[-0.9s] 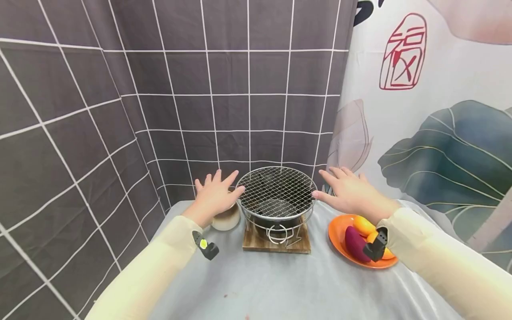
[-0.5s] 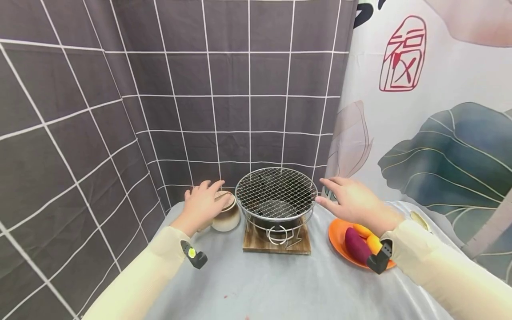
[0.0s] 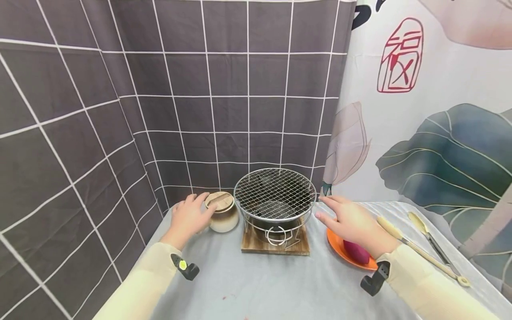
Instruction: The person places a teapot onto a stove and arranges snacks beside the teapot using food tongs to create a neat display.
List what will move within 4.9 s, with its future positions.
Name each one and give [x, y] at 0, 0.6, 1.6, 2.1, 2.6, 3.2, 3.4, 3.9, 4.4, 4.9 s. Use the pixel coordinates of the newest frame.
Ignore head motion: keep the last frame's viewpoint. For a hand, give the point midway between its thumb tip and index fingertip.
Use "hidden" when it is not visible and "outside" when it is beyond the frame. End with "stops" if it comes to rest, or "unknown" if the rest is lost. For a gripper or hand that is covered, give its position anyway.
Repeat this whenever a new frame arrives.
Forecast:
left hand: [213, 199] [209, 208] [207, 214] [208, 217] [209, 219] stops
right hand: [322, 206] [312, 228] [299, 254] stops

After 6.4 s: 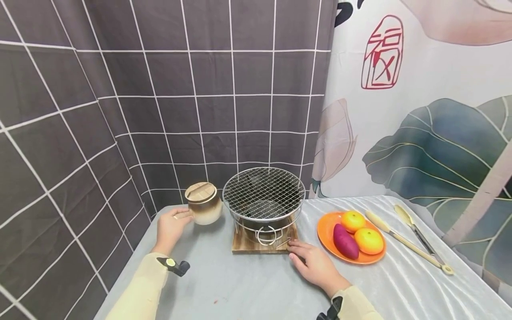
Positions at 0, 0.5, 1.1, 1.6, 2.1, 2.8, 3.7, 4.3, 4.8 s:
cream and brown ceramic teapot: [204, 204] [201, 197] [199, 191] [198, 185] [199, 181] [200, 172] [214, 164] [227, 161] [236, 161]
left hand: [193, 214] [190, 207] [187, 200] [186, 194] [186, 189] [187, 180] [200, 170] [214, 167] [224, 167]

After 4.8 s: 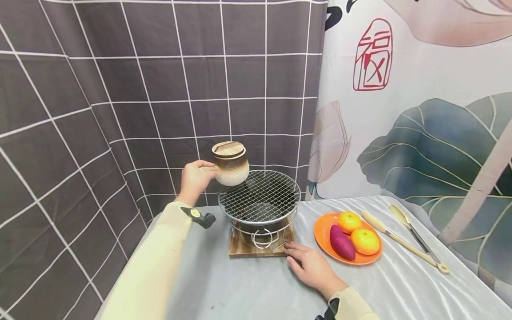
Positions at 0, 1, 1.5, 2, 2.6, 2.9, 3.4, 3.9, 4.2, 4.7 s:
cream and brown ceramic teapot: [230, 164] [244, 167] stops
left hand: [219, 170] [234, 172] [235, 175] [235, 175] [233, 170] [231, 168] [225, 170] [214, 186] [218, 198] [221, 214]

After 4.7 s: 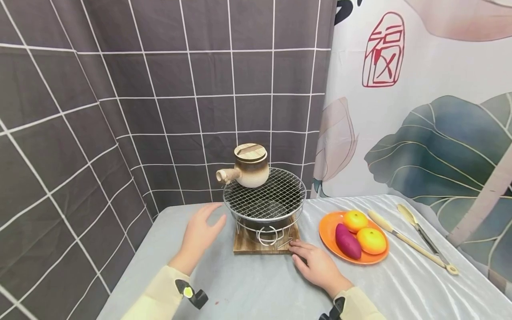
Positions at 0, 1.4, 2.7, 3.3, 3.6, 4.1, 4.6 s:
left hand: [226, 211] [261, 245] [266, 254] stops
right hand: [295, 254] [295, 253] [294, 253] [322, 231] [349, 220] [381, 218] [410, 225]

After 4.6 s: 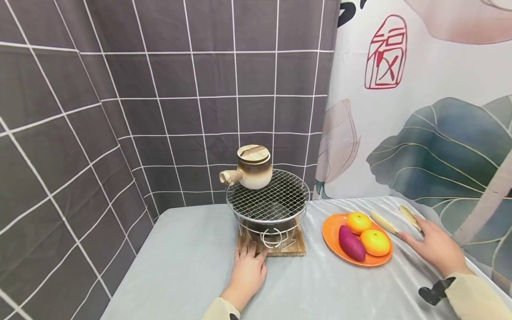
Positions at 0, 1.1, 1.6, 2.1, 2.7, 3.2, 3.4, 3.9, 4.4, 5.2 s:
cream-tipped food tongs: [406, 230] [417, 240] [418, 242] [420, 240] [437, 233] [437, 240] [437, 243] [437, 251] [431, 263] [425, 265]
right hand: [414, 226] [436, 252] [437, 252] [438, 244] [463, 239] unknown

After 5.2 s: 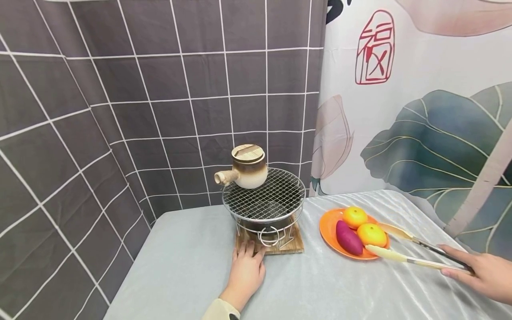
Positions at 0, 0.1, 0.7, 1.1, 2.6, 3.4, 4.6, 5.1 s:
cream-tipped food tongs: [415, 252] [414, 252] [414, 251] [415, 249] [395, 207] [368, 183] [337, 173] [321, 175]
orange mandarin: [372, 236] [372, 236] [371, 236] [371, 234] [350, 197] [328, 177] [300, 170] [288, 173]
right hand: [447, 256] [445, 256] [440, 256] [445, 252] [422, 211] [394, 186] [358, 175] [341, 177]

